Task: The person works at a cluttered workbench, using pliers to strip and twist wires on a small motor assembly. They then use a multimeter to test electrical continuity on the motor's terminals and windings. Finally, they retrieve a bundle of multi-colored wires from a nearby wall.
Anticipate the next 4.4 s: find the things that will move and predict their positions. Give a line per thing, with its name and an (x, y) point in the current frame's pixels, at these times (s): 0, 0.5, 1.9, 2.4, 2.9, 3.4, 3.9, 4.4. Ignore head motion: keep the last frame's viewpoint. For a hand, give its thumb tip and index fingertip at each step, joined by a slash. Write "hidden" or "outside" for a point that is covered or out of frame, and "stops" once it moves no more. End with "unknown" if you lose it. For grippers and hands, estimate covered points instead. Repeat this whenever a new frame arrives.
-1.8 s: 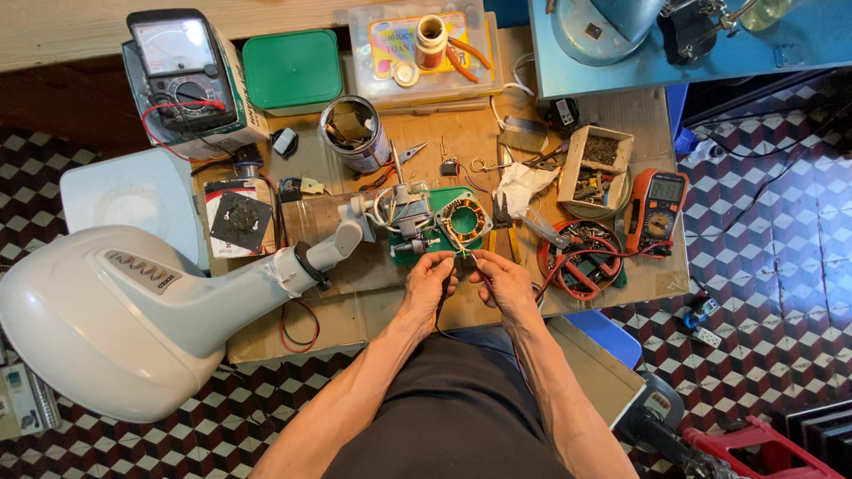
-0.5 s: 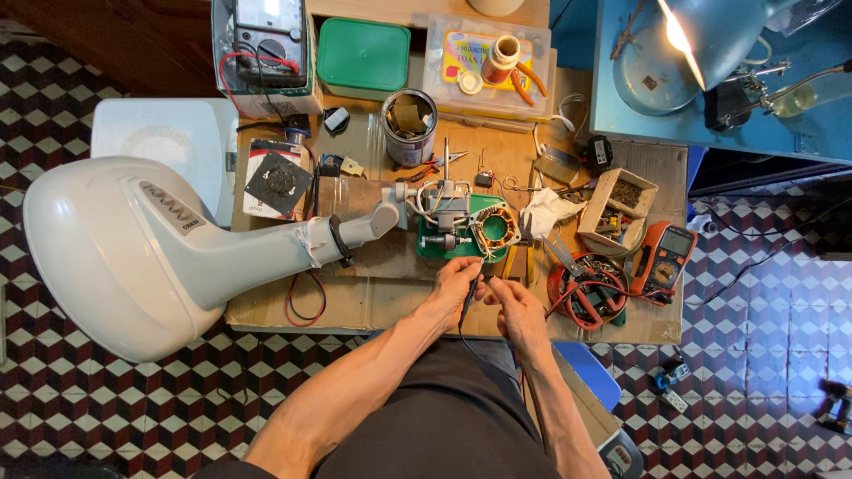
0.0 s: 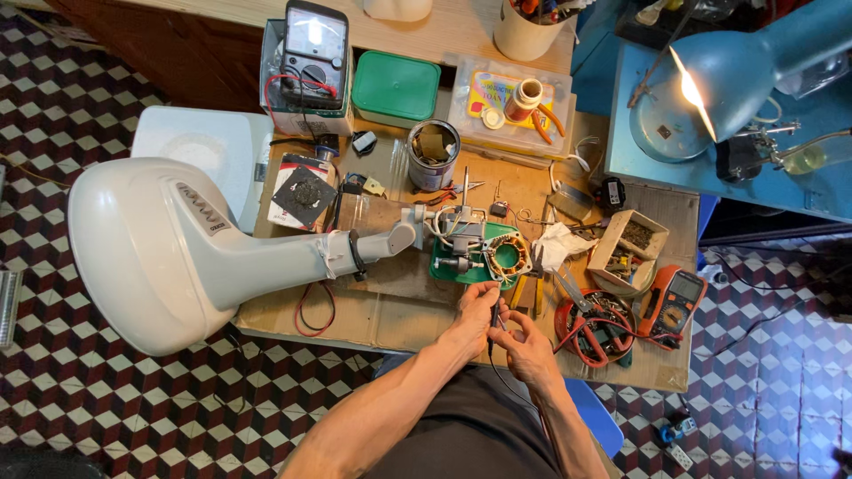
red multimeter probe: hidden hidden (547, 320) (520, 311) (520, 318) (506, 303) (516, 308) (481, 325)
black multimeter probe: (495, 317) (509, 316) (543, 302) (515, 293) (515, 304) (502, 299) (507, 313) (478, 318)
left hand: (495, 288)/(496, 286) (497, 293)/(497, 286) (444, 222)/(444, 225) (443, 224)/(440, 227) (442, 226)/(439, 229) (439, 227)/(437, 227) (396, 203)/(400, 200) (431, 228)/(437, 214)
right hand: (492, 331)/(502, 315) (510, 338)/(507, 319) (547, 297)/(545, 298) (516, 283)/(515, 286) (512, 295)/(509, 298) (490, 285)/(489, 291) (496, 297)/(493, 300) (470, 326)/(475, 330)

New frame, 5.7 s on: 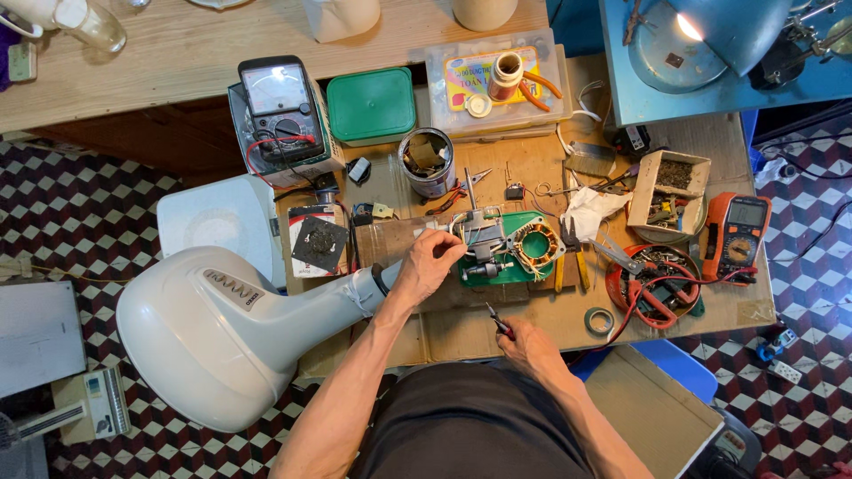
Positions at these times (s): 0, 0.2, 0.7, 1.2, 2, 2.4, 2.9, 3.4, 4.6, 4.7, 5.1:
red multimeter probe: (506, 329) (503, 322) (505, 324) (508, 326) (518, 322) (546, 303) (531, 241) (523, 258) (519, 286) (516, 287) (506, 277)
black multimeter probe: (499, 323) (497, 317) (500, 319) (504, 322) (513, 315) (533, 301) (524, 257) (515, 253) (514, 286) (512, 287) (500, 278)
white motor lead wires: (457, 236) (458, 235) (459, 233) (457, 243) (458, 236) (474, 230) (486, 217) (488, 218) (488, 240) (487, 239) (484, 232)
left hand: (462, 250)/(457, 247) (463, 249)/(458, 247) (462, 243)/(461, 244) (460, 266)/(462, 262) (456, 231)/(453, 229) (476, 229)/(475, 226) (477, 218)/(476, 219) (485, 217)/(486, 223) (495, 250)/(498, 247) (496, 247)/(500, 244) (491, 243)/(494, 239)
right hand: (503, 334)/(507, 333) (507, 330)/(509, 329) (506, 331)/(508, 330) (508, 333)/(509, 333) (515, 330)/(517, 330) (526, 296)/(522, 295) (514, 235)/(505, 226) (511, 230)/(496, 218) (512, 256)/(498, 243) (509, 255)/(498, 241) (501, 252)/(500, 237)

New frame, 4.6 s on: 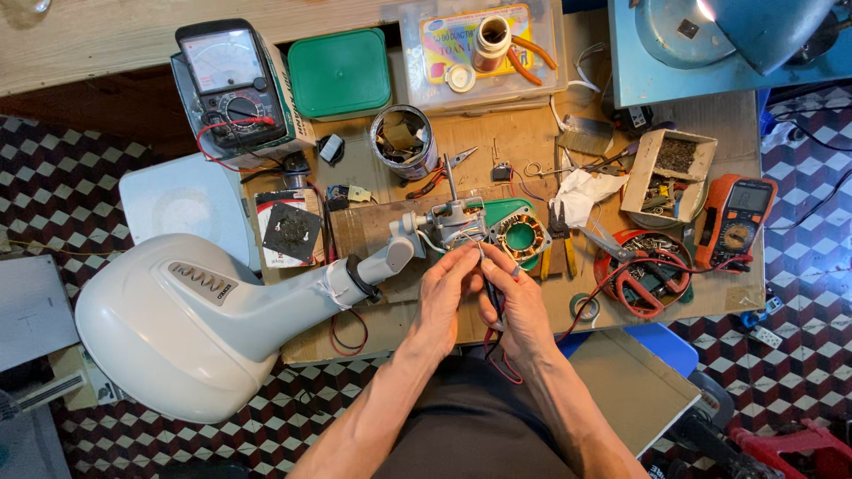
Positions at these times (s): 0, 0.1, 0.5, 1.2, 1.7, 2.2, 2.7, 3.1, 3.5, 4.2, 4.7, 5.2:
red multimeter probe: (498, 295) (494, 296) (485, 284) (520, 266) (501, 271) (491, 267) (495, 265) (490, 273) stops
black multimeter probe: (493, 295) (490, 296) (478, 285) (454, 284) (451, 282) (450, 283) (446, 282) (447, 279) (447, 279) (448, 277) (447, 274) (454, 276)
right hand: (491, 264)/(478, 246) (488, 263)/(478, 244) (480, 259)/(480, 239) (517, 228)/(510, 231) (498, 246)/(484, 230) (489, 249)/(479, 232) (495, 242)/(477, 223) (491, 250)/(478, 227) stops

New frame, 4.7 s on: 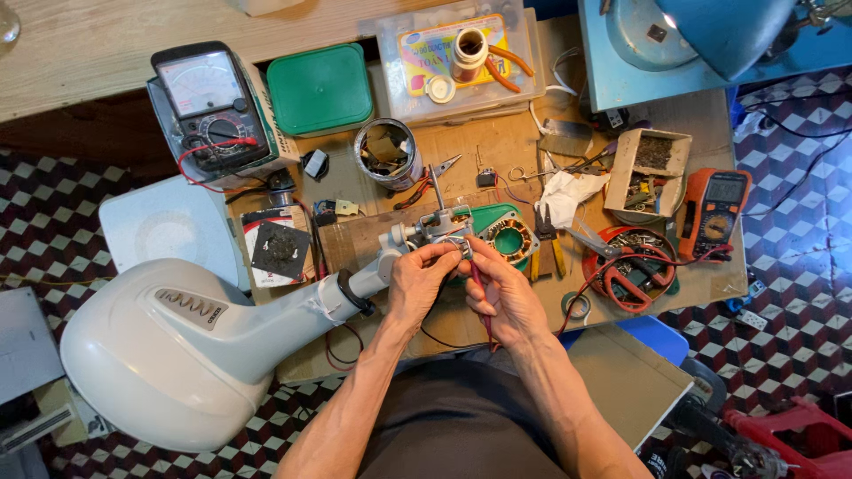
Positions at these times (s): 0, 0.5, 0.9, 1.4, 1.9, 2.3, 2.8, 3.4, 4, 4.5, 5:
right hand: (483, 257)/(468, 237) (481, 256)/(468, 238) (483, 258)/(468, 240) (487, 261)/(470, 243) (483, 267)/(465, 248) (476, 274)/(461, 255) (480, 271)/(463, 251) (489, 263)/(467, 250) stops

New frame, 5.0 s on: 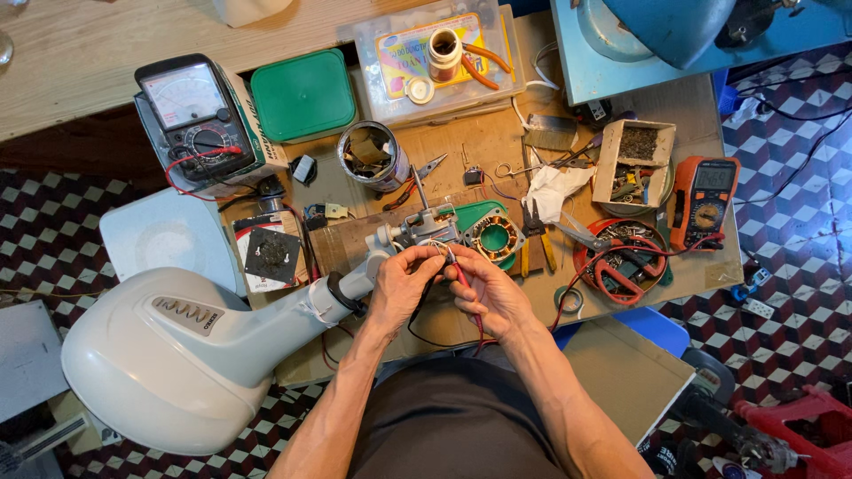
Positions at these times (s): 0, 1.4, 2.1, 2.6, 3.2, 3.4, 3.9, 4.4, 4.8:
right hand: (464, 260)/(449, 249) (460, 259)/(449, 248) (462, 259)/(450, 247) (475, 255)/(459, 239) stops

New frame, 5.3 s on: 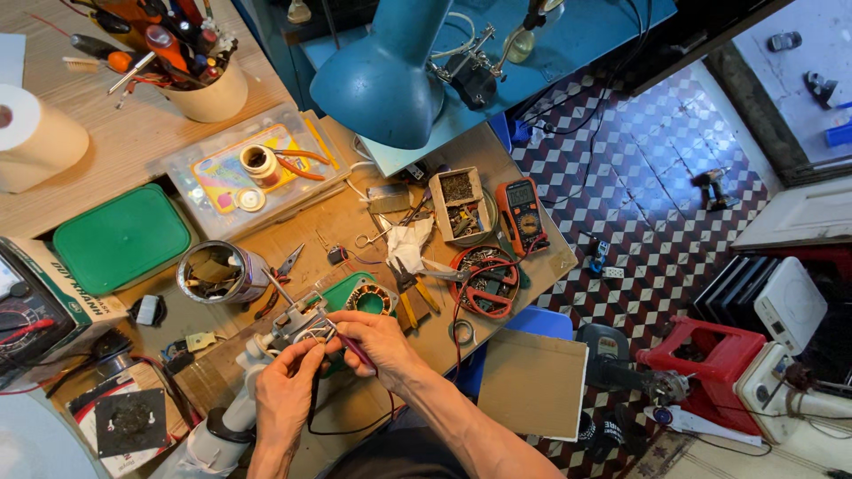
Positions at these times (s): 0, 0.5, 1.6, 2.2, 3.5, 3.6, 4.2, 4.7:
black multimeter probe: (317, 379) (316, 379) (319, 373) (318, 374) (323, 373) (322, 375) (322, 374) (330, 364)

